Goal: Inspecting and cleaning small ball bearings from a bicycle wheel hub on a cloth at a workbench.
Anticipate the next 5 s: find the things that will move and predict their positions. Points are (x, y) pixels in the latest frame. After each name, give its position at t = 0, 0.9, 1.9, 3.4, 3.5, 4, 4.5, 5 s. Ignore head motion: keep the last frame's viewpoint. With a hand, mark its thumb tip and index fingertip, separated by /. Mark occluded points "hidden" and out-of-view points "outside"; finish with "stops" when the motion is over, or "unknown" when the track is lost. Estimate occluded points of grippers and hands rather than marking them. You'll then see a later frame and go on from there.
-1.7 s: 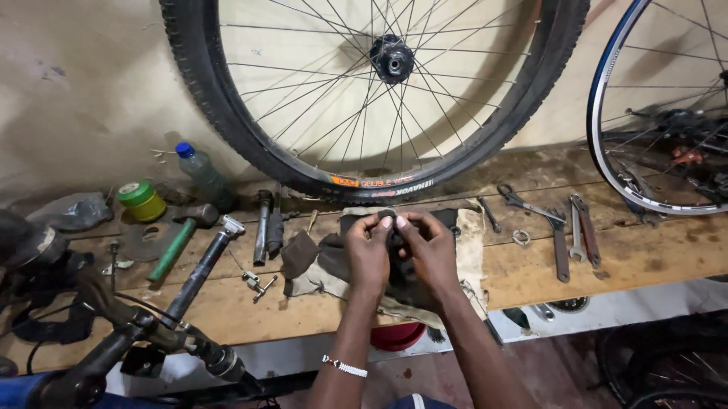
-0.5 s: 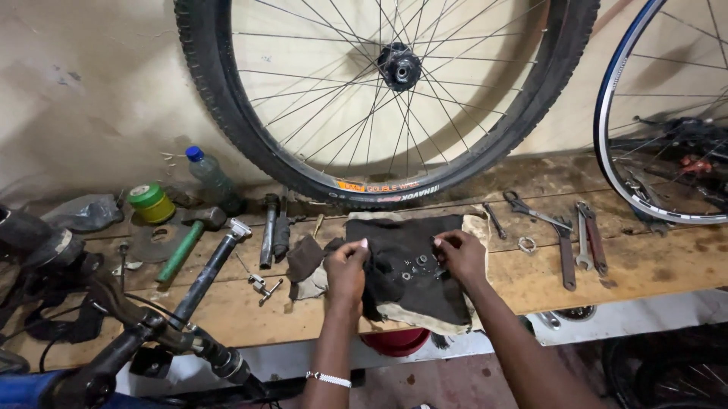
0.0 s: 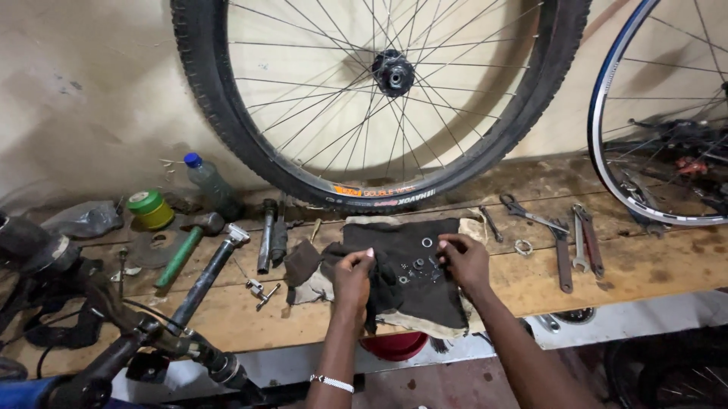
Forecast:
dark cleaning rag: (379, 281) (388, 283) (391, 292) (397, 263) (398, 263) (403, 265) stops
small metal hub cone nut: (419, 264) (421, 261) hidden (415, 234) (407, 235) hidden hidden hidden
left hand: (372, 251)/(373, 253) (382, 252)/(382, 254) (382, 266)/(385, 273) (389, 236)/(388, 238) (392, 235)/(390, 236) (388, 235)/(390, 234) (405, 232)/(396, 230) (394, 234)/(386, 235)
right hand: (441, 244)/(441, 238) (424, 259)/(425, 256) (426, 271)/(425, 250) (416, 235)/(418, 227) (406, 237)/(411, 226) (403, 236)/(408, 229) (412, 236)/(420, 220) (397, 241)/(406, 229)

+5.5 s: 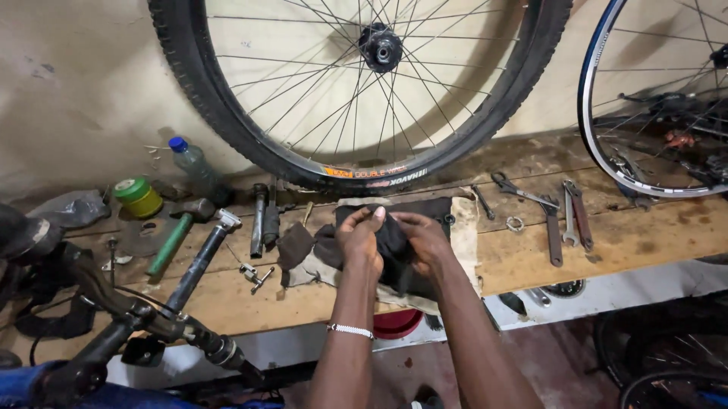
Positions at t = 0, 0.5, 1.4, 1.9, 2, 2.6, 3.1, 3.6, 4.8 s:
left hand: (382, 209)/(373, 209) (376, 213)/(373, 205) (394, 210)/(386, 207) (388, 207)/(391, 212) (385, 208)/(390, 211) (386, 207)/(391, 211) (378, 204)/(375, 205) (366, 202)/(360, 199) (385, 211)/(382, 205)
right hand: (389, 218)/(390, 214) (378, 214)/(386, 205) (395, 210)/(399, 209) (402, 202)/(398, 228) (393, 205)/(394, 222) (403, 200)/(397, 210) (408, 219)/(419, 216) (431, 203)/(427, 212) (395, 210)/(403, 199)

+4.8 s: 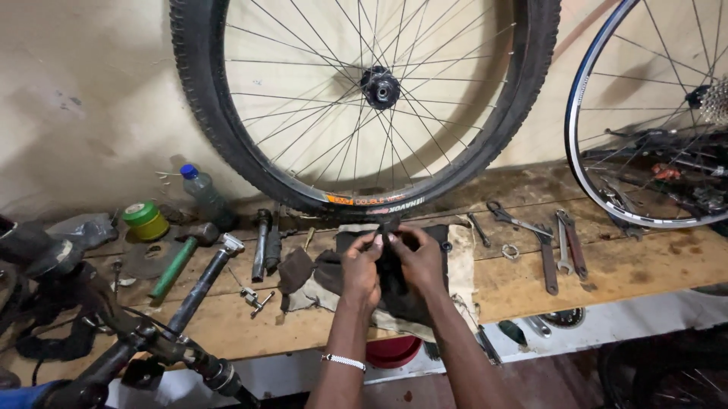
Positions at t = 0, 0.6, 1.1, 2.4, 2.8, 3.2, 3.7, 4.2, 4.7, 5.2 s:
dark cleaning rag: (390, 265) (390, 269) (385, 267) (392, 272) (394, 274) (393, 270) (393, 271) (393, 272) (394, 273) (397, 279)
left hand: (381, 238)/(378, 232) (381, 233)/(382, 239) (378, 240)/(372, 225) (387, 241)/(390, 233) (392, 241)/(396, 232) (378, 238)/(382, 227) (384, 237)/(386, 236) (376, 226)/(376, 226) (379, 230)/(378, 231) (378, 235)/(378, 235)
right hand: (391, 237)/(398, 226) (395, 227)/(398, 238) (391, 241)/(393, 231) (399, 232)/(399, 243) (405, 230)/(403, 237) (391, 238)/(393, 233) (398, 231)/(403, 232) (402, 230)/(415, 223) (398, 227)/(403, 218) (396, 234)/(398, 225)

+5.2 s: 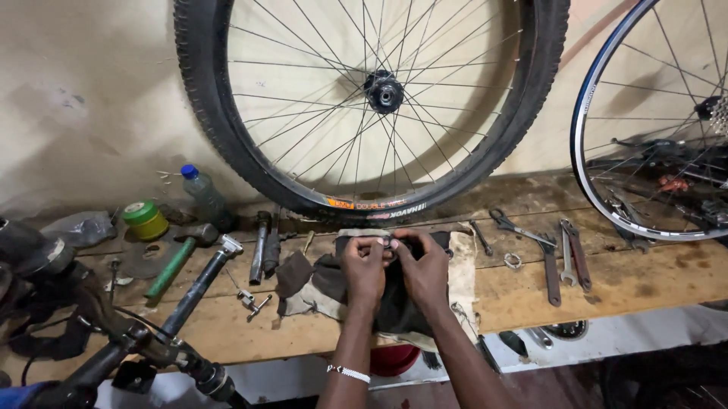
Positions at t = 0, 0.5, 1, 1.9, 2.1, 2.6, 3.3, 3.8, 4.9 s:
left hand: (377, 242)/(377, 242) (376, 247)/(373, 246) (389, 250)/(384, 241) (388, 245)/(384, 233) (389, 244)/(387, 235) (396, 239)/(390, 229) (395, 236)/(390, 230) (395, 239)/(396, 230) (392, 240)/(388, 232)

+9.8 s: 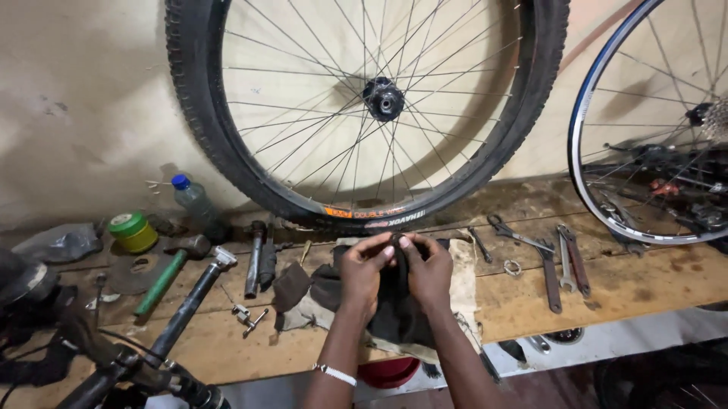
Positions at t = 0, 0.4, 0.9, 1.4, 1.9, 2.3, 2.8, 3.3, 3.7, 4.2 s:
dark cleaning rag: (395, 285) (394, 291) (392, 289) (391, 289) (391, 292) (394, 294) (393, 295) (391, 298) (381, 298) (386, 313)
left hand: (395, 249)/(388, 235) (388, 243)/(384, 235) (388, 244)/(384, 235) (386, 239)/(389, 230) (388, 243)/(388, 228) (386, 251)/(387, 243) (382, 249)/(383, 245) (392, 250)/(389, 247) (381, 255)/(378, 250) (382, 276)/(385, 273)
right hand: (405, 241)/(406, 238) (390, 240)/(394, 239) (397, 241)/(398, 240) (399, 237)/(399, 236) (397, 240)/(397, 239) (396, 243)/(393, 242) (401, 244)/(399, 241) (398, 247)/(397, 246) (388, 263)/(390, 254) (388, 271)/(384, 270)

